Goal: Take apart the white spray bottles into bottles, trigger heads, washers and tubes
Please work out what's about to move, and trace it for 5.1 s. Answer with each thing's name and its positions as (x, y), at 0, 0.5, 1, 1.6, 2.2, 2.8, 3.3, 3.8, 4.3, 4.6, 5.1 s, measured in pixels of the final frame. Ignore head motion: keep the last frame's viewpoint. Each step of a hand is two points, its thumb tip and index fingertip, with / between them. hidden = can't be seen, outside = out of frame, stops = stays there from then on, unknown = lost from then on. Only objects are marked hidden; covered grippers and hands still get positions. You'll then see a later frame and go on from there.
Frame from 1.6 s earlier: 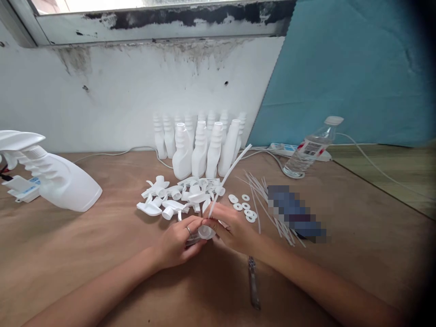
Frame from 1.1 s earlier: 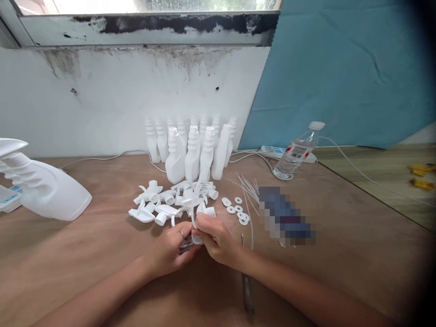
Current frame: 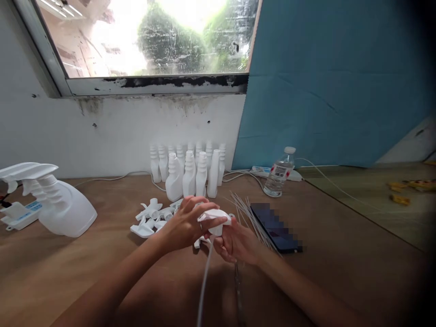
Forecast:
white trigger head: (215, 221) (265, 123) (269, 133) (291, 120) (267, 125) (222, 145) (218, 143) (218, 139) (219, 137) (223, 133) (222, 132)
thin white dip tube: (204, 282) (190, 165) (210, 148) (226, 145) (223, 149) hidden hidden hidden hidden hidden hidden
white plastic bottle: (174, 182) (174, 182) (175, 183) (165, 166) (180, 176) (196, 199) (199, 207) (197, 202) (205, 202) (211, 209) (210, 207)
left hand: (210, 225)/(225, 218) (173, 154)/(161, 135) (177, 171)/(172, 165) (168, 166)/(171, 155) (182, 175)/(187, 163) (201, 189)/(205, 173) (205, 191)/(214, 180) (204, 184)/(208, 171) (210, 184)/(215, 169) (216, 178)/(202, 154) (216, 179)/(193, 146)
right hand: (230, 213)/(209, 233) (295, 114)/(249, 128) (248, 137)/(253, 126) (267, 125)/(273, 128) (246, 132)/(250, 133) (212, 153)/(214, 146) (208, 158)/(225, 138) (214, 153)/(231, 141) (220, 149)/(214, 137) (225, 145)/(215, 132) (224, 146)/(209, 144)

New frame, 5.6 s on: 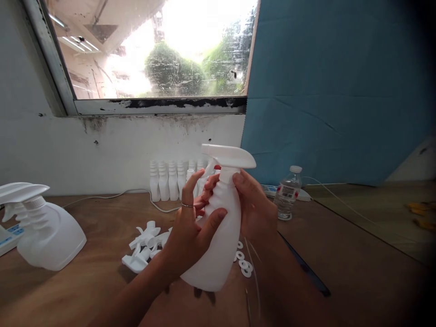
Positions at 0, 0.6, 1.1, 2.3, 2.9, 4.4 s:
white trigger head: (228, 157) (227, 160) (184, 190) (191, 234) (191, 235) (191, 238)
white plastic bottle: (215, 242) (212, 241) (191, 277) (193, 292) stops
left hand: (222, 210)/(202, 173) (225, 213)/(202, 170) (186, 186)/(183, 181) (190, 233)/(206, 228) (189, 232)/(205, 226) (191, 240)/(204, 229)
right hand: (232, 174)/(219, 176) (237, 169)/(219, 170) (191, 203)/(183, 207) (176, 263)/(175, 228) (183, 262)/(172, 227) (194, 266)/(163, 227)

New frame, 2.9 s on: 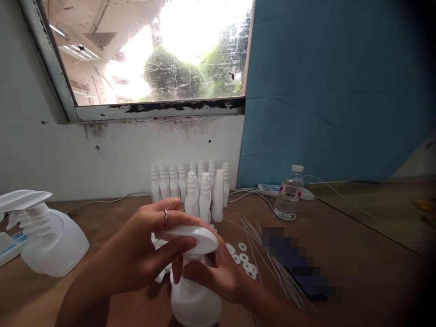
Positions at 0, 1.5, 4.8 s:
right hand: (184, 268)/(173, 231) (195, 272)/(164, 231) (260, 234)/(237, 208)

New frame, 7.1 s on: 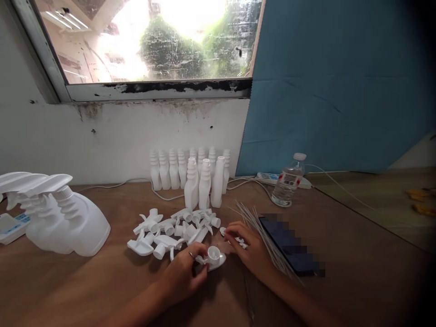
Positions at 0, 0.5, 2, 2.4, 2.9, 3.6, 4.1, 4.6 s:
white round washer: (224, 233) (213, 256) (212, 254) (215, 252) hidden hidden hidden hidden
left hand: (204, 266)/(208, 257) (206, 266)/(215, 258) (202, 261)/(211, 249) (204, 263)/(213, 250) (201, 271)/(215, 257) (208, 268)/(216, 255) (207, 268)/(215, 248) (207, 269)/(215, 249)
right hand: (229, 236)/(227, 237) (225, 264)/(217, 262) (216, 259)/(208, 248) (223, 258)/(212, 245) (248, 233)/(251, 240) (254, 238)/(255, 243) (247, 232)/(246, 237) (257, 242)/(259, 248)

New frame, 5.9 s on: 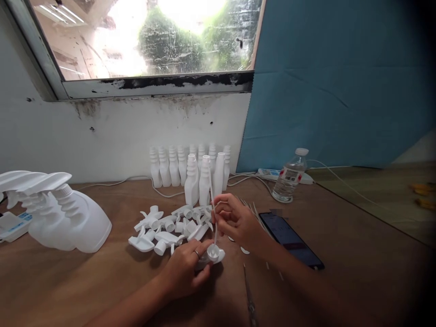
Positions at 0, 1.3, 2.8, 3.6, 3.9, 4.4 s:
thin white dip tube: (213, 204) (210, 211) (208, 221) (213, 214) (215, 218) (227, 208)
right hand: (219, 221)/(214, 206) (215, 226)/(212, 213) (213, 240)/(210, 231) (214, 234)/(215, 230) (217, 247)/(214, 253) (219, 250)/(217, 257)

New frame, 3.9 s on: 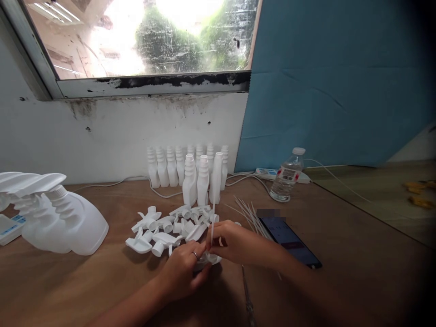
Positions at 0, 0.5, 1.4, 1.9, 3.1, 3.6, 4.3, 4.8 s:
white trigger head: (210, 259) (211, 258) (213, 200) (252, 140) (372, 103) (296, 125) (244, 141) (239, 133)
thin white dip tube: (213, 218) (226, 208) (252, 278) (212, 182) (247, 140) (236, 149) hidden hidden
white plastic bottle: (189, 186) (189, 186) (189, 186) (189, 186) (161, 178) (167, 184) (208, 213) (214, 224)
left hand: (207, 266)/(213, 248) (206, 266)/(214, 246) (206, 206)/(215, 203) (193, 176)/(180, 164) (162, 179)/(171, 168) (172, 187)/(181, 172) (202, 216)/(212, 208) (213, 221)/(205, 217)
right hand: (215, 248)/(212, 254) (218, 250)/(215, 258) (214, 201)/(209, 197) (240, 150)/(244, 139) (323, 117)/(330, 110) (271, 137)/(280, 127) (239, 159)/(225, 158) (235, 146)/(221, 157)

